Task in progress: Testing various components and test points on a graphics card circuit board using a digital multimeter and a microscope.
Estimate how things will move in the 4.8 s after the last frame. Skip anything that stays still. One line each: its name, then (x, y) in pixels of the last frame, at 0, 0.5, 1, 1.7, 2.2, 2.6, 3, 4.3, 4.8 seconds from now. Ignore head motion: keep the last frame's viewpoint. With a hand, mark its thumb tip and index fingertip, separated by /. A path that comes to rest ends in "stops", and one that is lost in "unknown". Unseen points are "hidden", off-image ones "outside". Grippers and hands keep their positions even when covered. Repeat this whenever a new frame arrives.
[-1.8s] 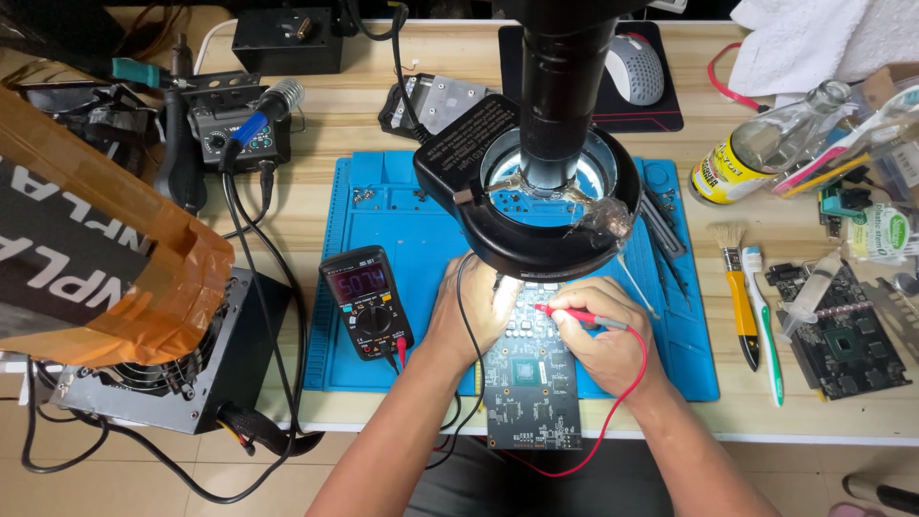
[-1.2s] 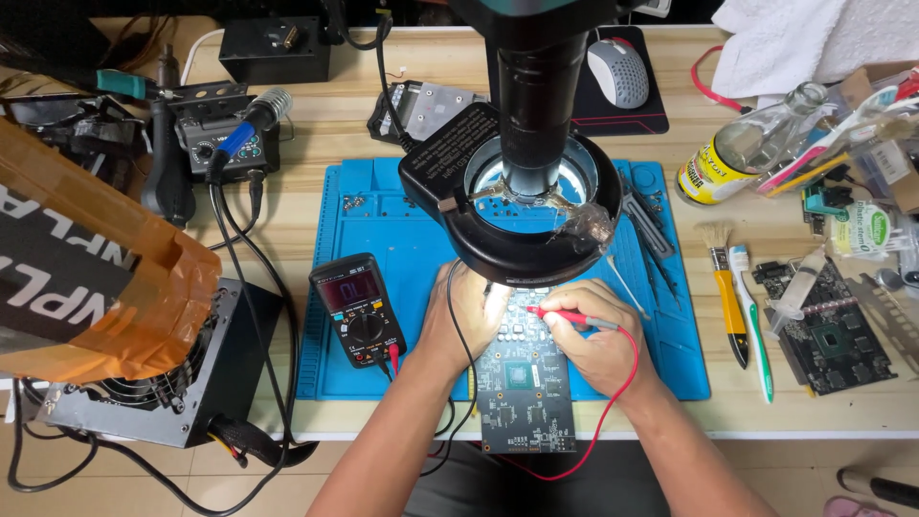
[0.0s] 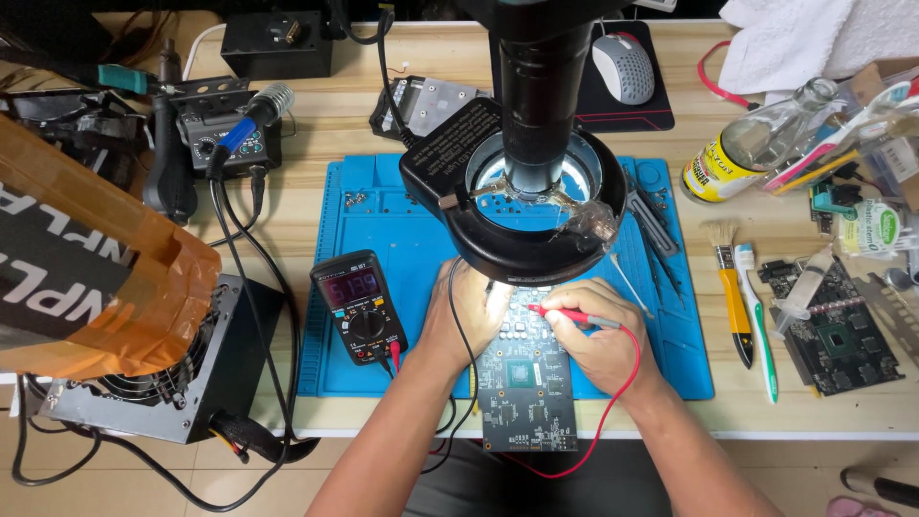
black multimeter probe: (490, 286) (491, 291) (483, 286) (496, 342) (521, 338) stops
left hand: (518, 271)/(518, 259) (524, 273)/(521, 254) (521, 277)/(512, 259) (518, 333)/(518, 314) (537, 334)/(538, 314) (538, 330)/(537, 313) (536, 329)/(537, 312) (538, 330)/(538, 314) (541, 324)/(538, 318)

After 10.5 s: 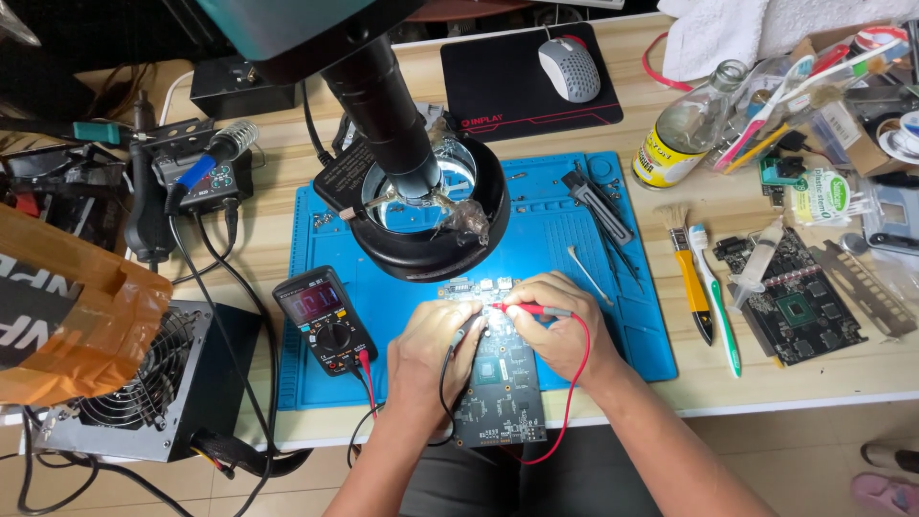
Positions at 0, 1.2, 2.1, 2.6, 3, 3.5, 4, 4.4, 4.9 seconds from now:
black multimeter probe: (461, 335) (459, 335) (459, 335) (459, 334) (459, 335) (461, 333) (461, 336) (440, 335) (434, 324)
left hand: (484, 323)/(479, 306) (483, 323)/(479, 307) (483, 318)/(480, 311) (483, 318)/(480, 310) (483, 319)/(480, 310) (485, 319)/(482, 309) (485, 321)/(482, 311) (471, 313)/(472, 300) (449, 304)/(448, 277)

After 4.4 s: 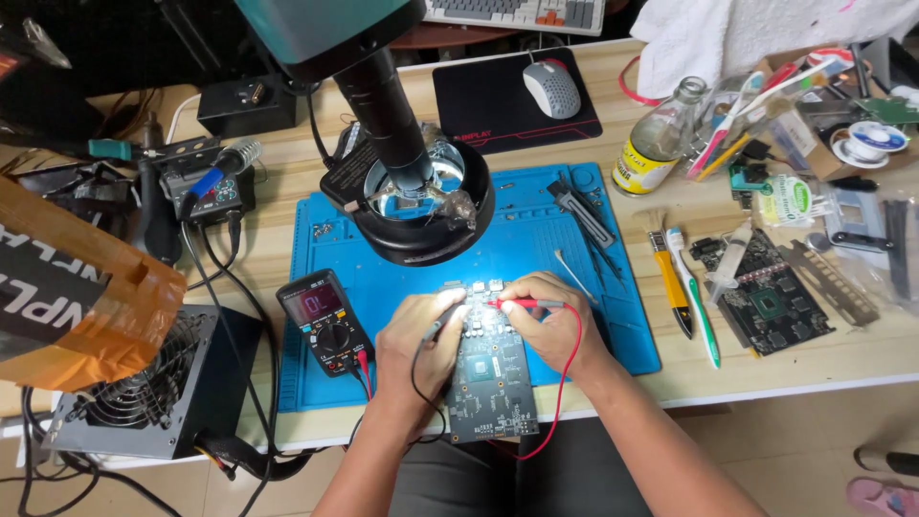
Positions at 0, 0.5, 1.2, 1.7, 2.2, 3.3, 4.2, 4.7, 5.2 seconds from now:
red multimeter probe: (526, 303) (529, 300) (539, 300) (540, 293) (523, 290) (509, 289) stops
left hand: (464, 308)/(465, 295) (444, 301)/(442, 275) (434, 296)/(438, 278) (443, 297)/(436, 285) (443, 299)/(437, 293) (448, 300)/(442, 285) (451, 305)/(442, 286) stops
right hand: (505, 304)/(503, 298) (507, 302)/(504, 297) (512, 295)/(509, 296) (516, 287)/(513, 284) (504, 309)/(499, 287) (492, 306)/(491, 279) (496, 305)/(495, 281) (496, 305)/(491, 283) (490, 299)/(487, 278)

